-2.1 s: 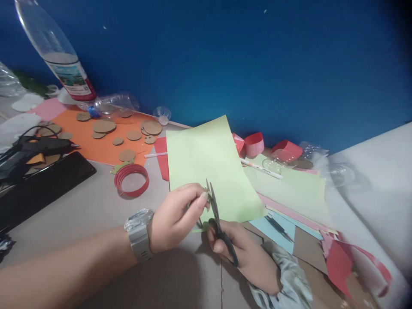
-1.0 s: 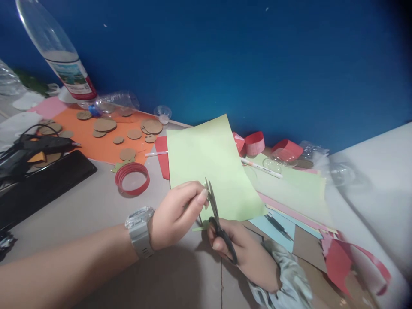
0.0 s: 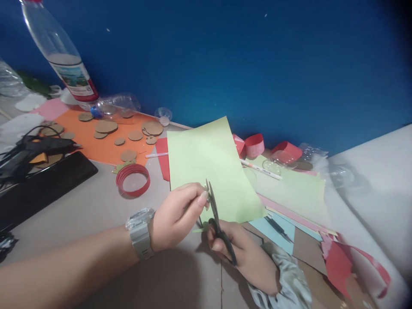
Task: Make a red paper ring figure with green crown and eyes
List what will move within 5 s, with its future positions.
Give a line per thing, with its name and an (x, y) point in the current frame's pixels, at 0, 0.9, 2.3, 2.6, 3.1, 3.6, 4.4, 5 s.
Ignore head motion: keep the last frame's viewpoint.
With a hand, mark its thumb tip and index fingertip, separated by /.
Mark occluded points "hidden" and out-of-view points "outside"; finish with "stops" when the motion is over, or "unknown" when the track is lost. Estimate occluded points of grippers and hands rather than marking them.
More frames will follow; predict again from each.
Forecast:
left hand: (205, 194)/(201, 211) (206, 200)/(196, 208) (205, 200)/(195, 211) (205, 203)/(196, 212) (206, 202)/(197, 212) (205, 199)/(198, 211) stops

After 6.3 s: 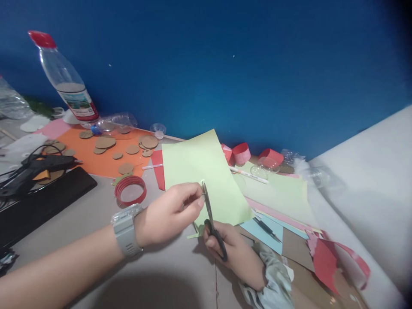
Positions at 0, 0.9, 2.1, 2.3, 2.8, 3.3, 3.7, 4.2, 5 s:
small green paper cutout: (202, 190) (204, 193) (204, 195) (204, 197) (205, 198) (206, 203) stops
left hand: (202, 199)/(192, 209) (201, 198)/(192, 207) (203, 201)/(191, 211) (205, 202)/(192, 213) (203, 203)/(194, 213) (203, 207)/(193, 218) (208, 207)/(194, 217) stops
right hand: (205, 236)/(212, 248) (205, 239)/(209, 247) (204, 238)/(211, 248) (205, 240)/(211, 248) (208, 243)/(210, 249) (209, 246)/(210, 253) stops

